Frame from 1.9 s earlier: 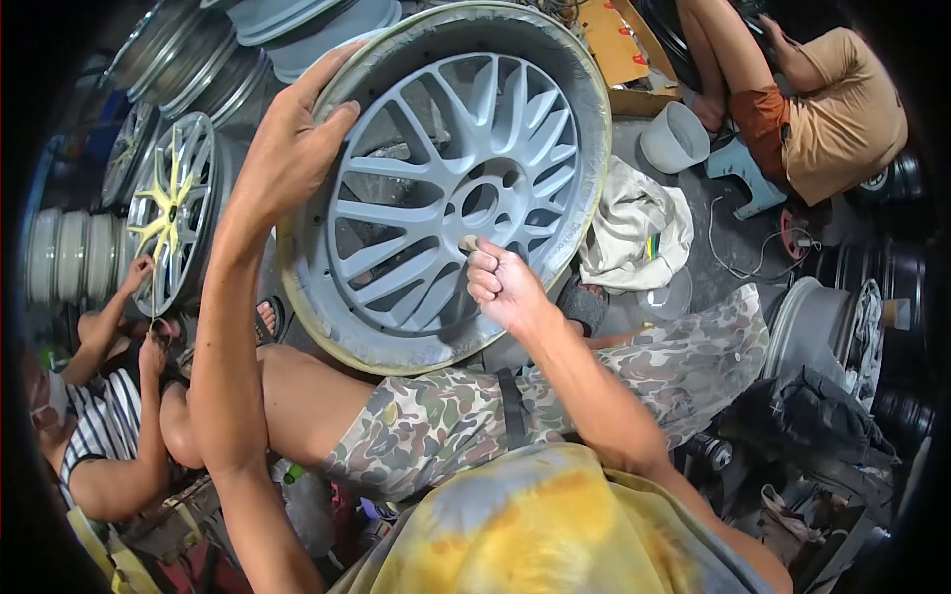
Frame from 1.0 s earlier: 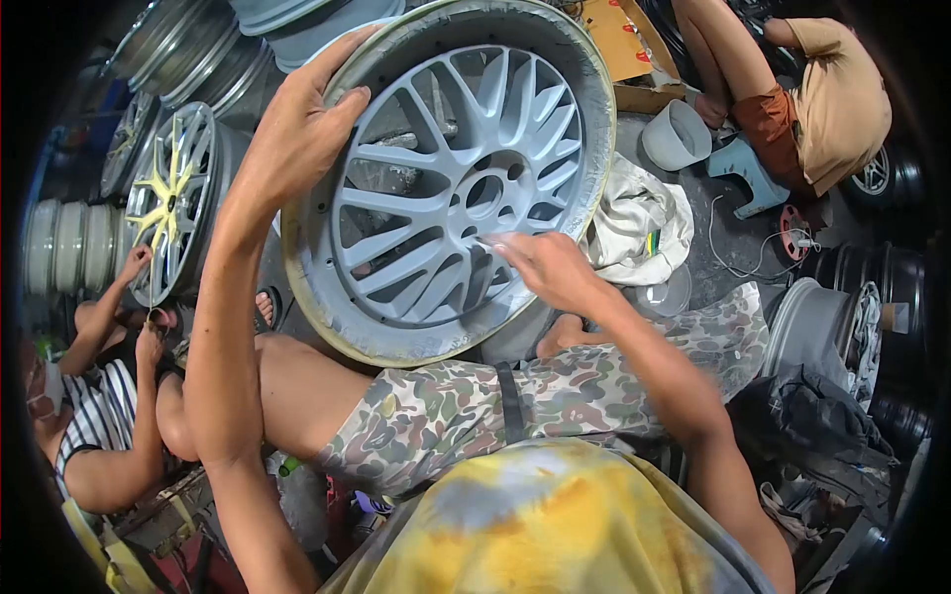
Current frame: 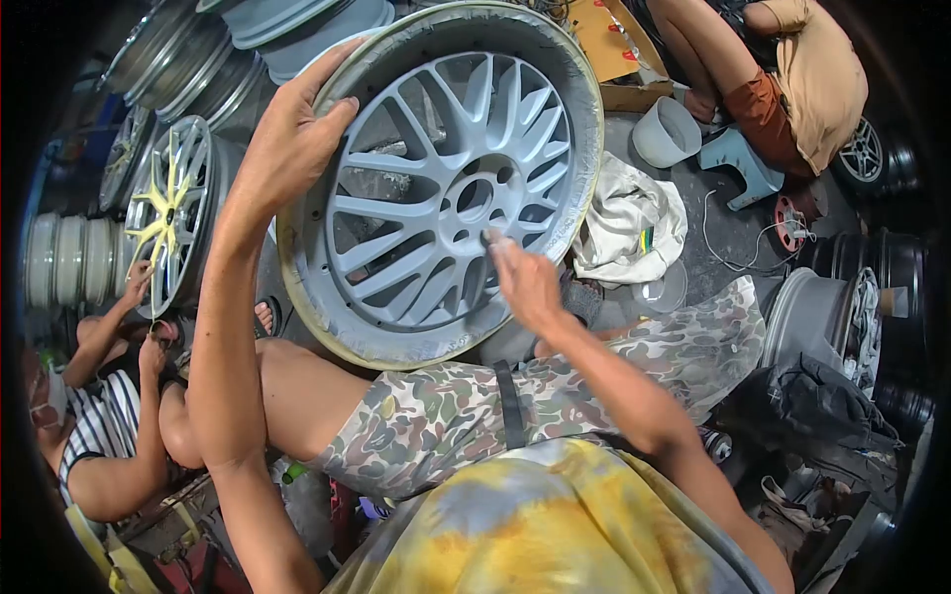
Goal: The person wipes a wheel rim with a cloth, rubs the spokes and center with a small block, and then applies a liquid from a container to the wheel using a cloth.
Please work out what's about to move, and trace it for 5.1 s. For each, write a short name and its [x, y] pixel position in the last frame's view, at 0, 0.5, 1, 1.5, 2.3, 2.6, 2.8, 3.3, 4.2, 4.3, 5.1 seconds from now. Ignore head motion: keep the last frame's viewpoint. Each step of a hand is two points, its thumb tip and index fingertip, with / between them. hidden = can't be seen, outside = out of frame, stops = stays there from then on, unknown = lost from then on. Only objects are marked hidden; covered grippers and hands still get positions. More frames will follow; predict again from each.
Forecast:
light blue-gray mesh-spoke wheel rim: [449, 187] [457, 185] [479, 175] [490, 145] [463, 179] [464, 205] [450, 205] [447, 204] [427, 207] stops
small sanding block: [492, 238] [463, 243] [536, 185] [546, 243] [584, 197] [565, 198] [581, 205] [543, 227] [477, 169] [460, 159] [520, 171]
left hand: [350, 97]/[372, 38] [362, 91]/[384, 36] [415, 50]/[415, 20] [322, 132]/[295, 168] [357, 288]/[367, 312] [425, 274]/[399, 276] [412, 265]/[384, 227] [432, 272]/[410, 231] [396, 173]/[388, 165] [373, 184]/[362, 176] [370, 190]/[360, 175]
right hand: [500, 249]/[493, 233] [462, 244]/[458, 243] [536, 201]/[540, 176] [540, 244]/[536, 232] [587, 199]/[587, 197] [581, 192]/[555, 190] [589, 208]/[571, 205] [552, 232]/[544, 224] [472, 176]/[484, 162] [457, 164]/[462, 150] [516, 174]/[508, 158]

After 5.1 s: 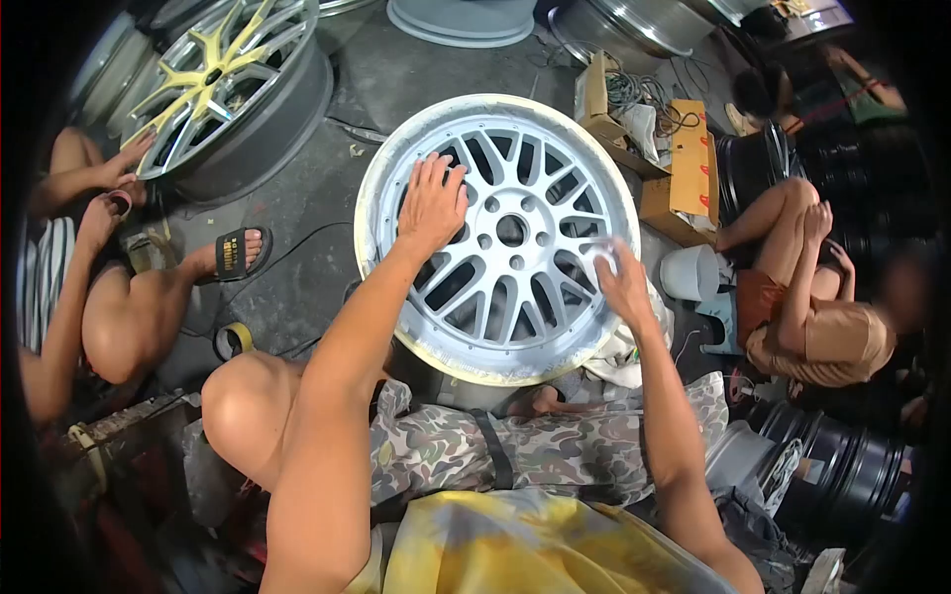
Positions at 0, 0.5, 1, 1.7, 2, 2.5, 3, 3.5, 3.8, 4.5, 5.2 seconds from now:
light blue-gray mesh-spoke wheel rim: [504, 236] [513, 235] [546, 242] [547, 238] [540, 236] [534, 232] [533, 233] [533, 235] [532, 238] [536, 235] [548, 239]
small sanding block: [603, 254] [619, 334] [633, 294] [553, 260] [622, 194] [516, 130] [430, 236] [512, 129] [468, 151] hidden hidden
left hand: [463, 186]/[461, 166] [483, 197]/[460, 197] [523, 217]/[496, 206] [468, 130]/[449, 132] [454, 134]/[425, 144] [446, 120]/[426, 151] [434, 112]/[420, 152] [433, 114]/[422, 152] [429, 113]/[419, 149] [423, 128]/[400, 152] [459, 121]/[436, 130]
right hand: [600, 255]/[599, 237] [606, 338]/[616, 319] [639, 295]/[642, 282] [563, 264]/[554, 261] [619, 196]/[621, 187] [522, 139]/[513, 129] [446, 245]/[435, 246] [516, 136]/[507, 126] [481, 155]/[465, 148] [600, 357]/[605, 352] [602, 339]/[604, 336]

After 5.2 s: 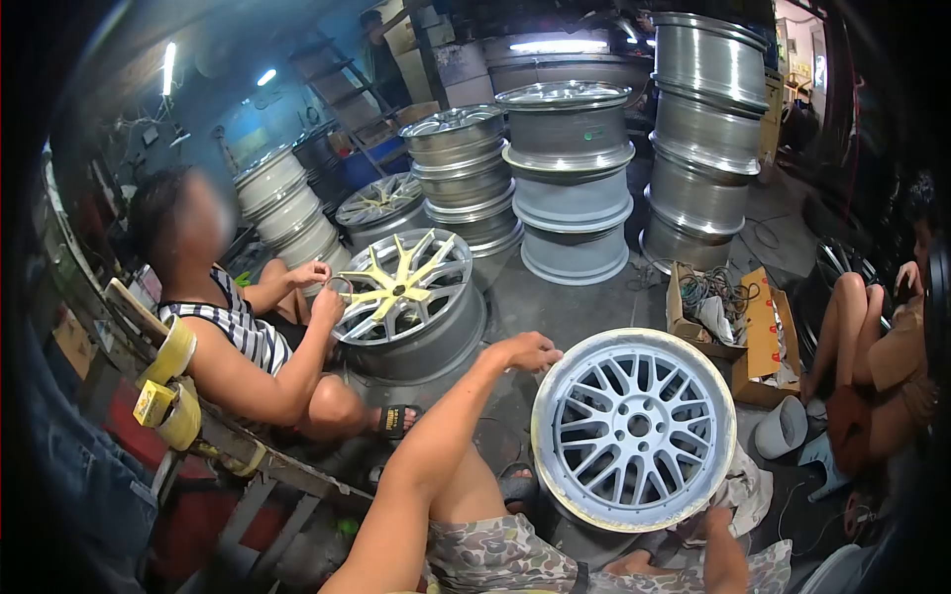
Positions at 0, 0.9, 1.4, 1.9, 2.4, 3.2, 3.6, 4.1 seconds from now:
off-white cloth: [743, 493] [749, 486] [768, 401] [698, 332] [515, 355] [594, 379] [594, 375] [582, 411]
left hand: [561, 353]/[551, 359] [468, 483]/[454, 491] [493, 387]/[483, 402] [655, 325]/[653, 326] [452, 272]/[463, 271] [607, 380]/[602, 357] [589, 383]/[597, 363] [568, 440]/[565, 436]
right hand: [705, 514]/[708, 511] [721, 495]/[729, 490] [808, 372]/[804, 376] [719, 256]/[700, 248] [654, 362]/[659, 368] [741, 414]/[741, 428] [740, 415]/[738, 429] [743, 425]/[738, 438]

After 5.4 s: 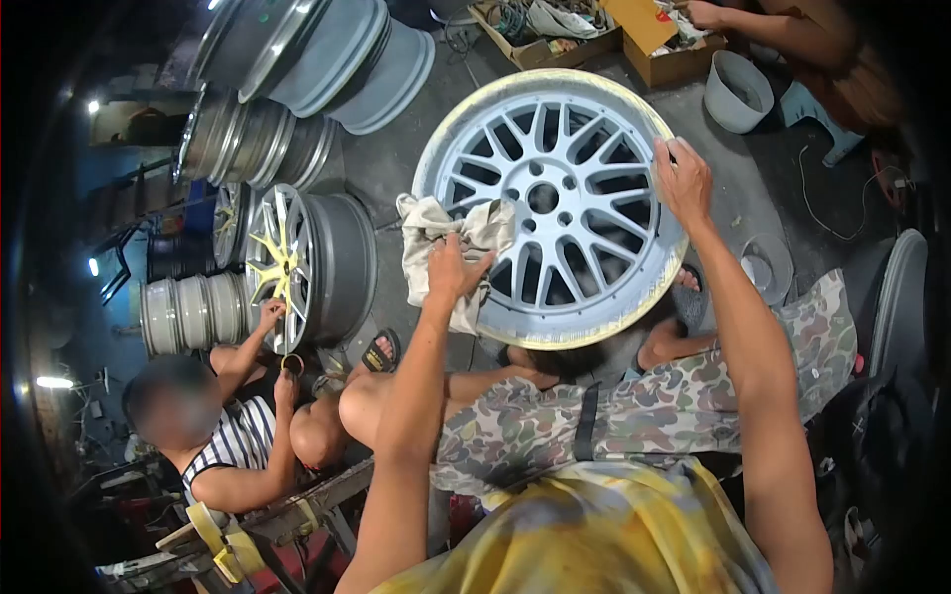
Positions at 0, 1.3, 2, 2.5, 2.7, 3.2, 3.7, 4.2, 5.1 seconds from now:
small sanding block: [672, 153] [663, 163] [665, 165] [664, 190] [657, 187] [574, 215] [585, 191] [599, 151] [552, 152]
off-white cloth: [450, 252] [444, 238] [443, 264] [435, 298] [440, 306] stops
left hand: [490, 252]/[460, 242] [449, 243]/[446, 234] [421, 255]/[420, 257] [417, 324]/[416, 337] [422, 285]/[418, 281] [495, 281]/[483, 266] [481, 247]/[482, 238] [442, 219]/[425, 226] [434, 214]/[431, 229]
right hand: [658, 140]/[665, 149] [646, 149]/[657, 158] [648, 152]/[659, 161] [650, 159]/[670, 164] [634, 158]/[658, 160] [592, 219]/[569, 207] [602, 189]/[569, 181] [608, 156]/[590, 141] [560, 163]/[543, 148]

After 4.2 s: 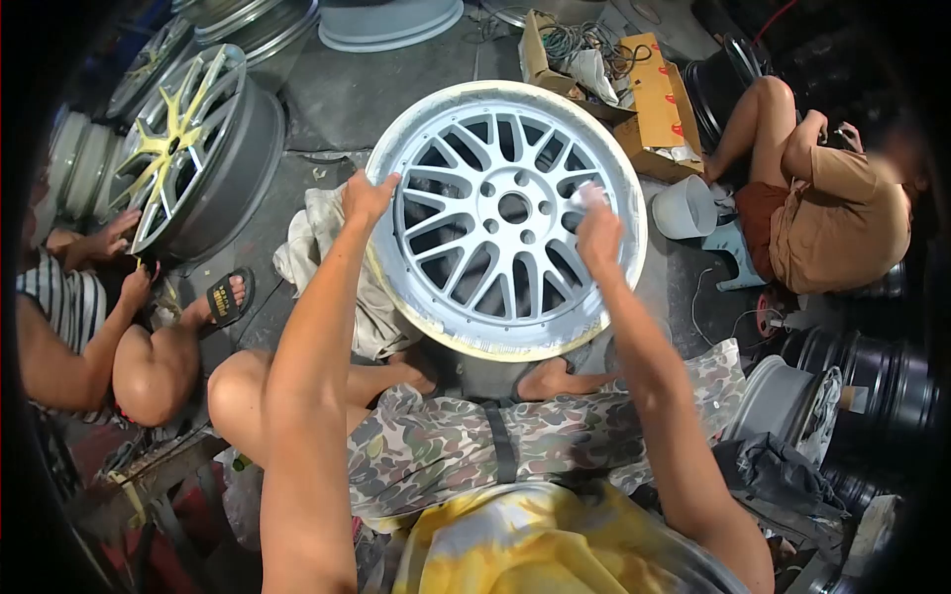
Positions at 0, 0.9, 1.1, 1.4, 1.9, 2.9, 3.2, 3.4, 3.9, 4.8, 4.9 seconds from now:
small sanding block: [588, 198] [556, 176] [579, 141] [574, 146] [463, 119] [398, 224] [477, 309] [517, 214] [521, 249] [507, 228] [490, 211]
small metal can with red label: hidden hidden hidden hidden hidden hidden hidden [274, 556] [274, 556] [301, 545] [294, 553]
left hand: [397, 174]/[368, 172] [393, 164]/[371, 179] [392, 167]/[365, 186] [398, 169]/[364, 187] [398, 162]/[364, 187] [371, 139]/[365, 183] [367, 144]/[382, 176] [388, 173]/[365, 174] [212, 450]/[214, 446] [312, 545]/[272, 537] [304, 557]/[264, 530]
right hand: [593, 206]/[585, 186] [556, 188]/[552, 168] [572, 146]/[572, 137] [562, 147]/[565, 145] [464, 128]/[458, 119] [403, 240]/[394, 234] [495, 330]/[473, 322] [516, 229]/[506, 210] [523, 256]/[515, 245] [496, 229]/[513, 226] [481, 210]/[498, 220]

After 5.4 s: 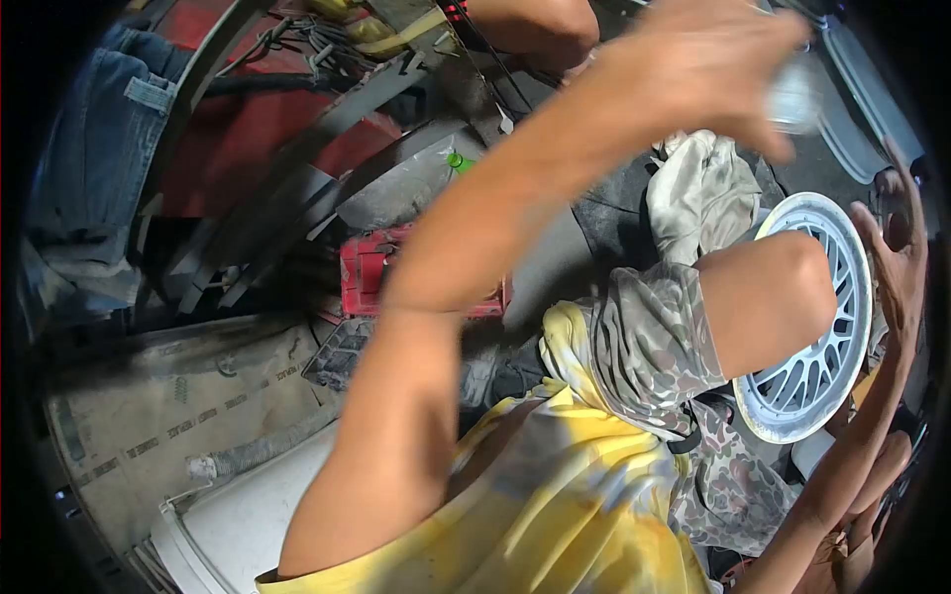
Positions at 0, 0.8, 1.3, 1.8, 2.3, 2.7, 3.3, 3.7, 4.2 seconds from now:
small sanding block: hidden hidden hidden hidden hidden [772, 457] [762, 472] [871, 503] [864, 378]
small metal can with red label: [786, 94] [870, 473] [829, 508] [827, 484] [811, 457] [800, 452] stops
red-handled putty knife: hidden hidden hidden hidden [864, 144] [839, 448] [805, 463] stops
left hand: [765, 140]/[784, 40] [412, 251]/[404, 261] [421, 254]/[417, 251] [427, 195]/[421, 190] [870, 142]/[863, 120] [839, 445]/[843, 441] [822, 450]/[834, 446] [860, 518]/[858, 502] [862, 364]/[854, 343]
right hand: [871, 192]/[885, 154] [867, 468]/[870, 474] [830, 497]/[823, 529] [825, 476]/[821, 502] [809, 445]/[806, 473] [780, 445]/[773, 454] [786, 465]/[781, 462] unknown

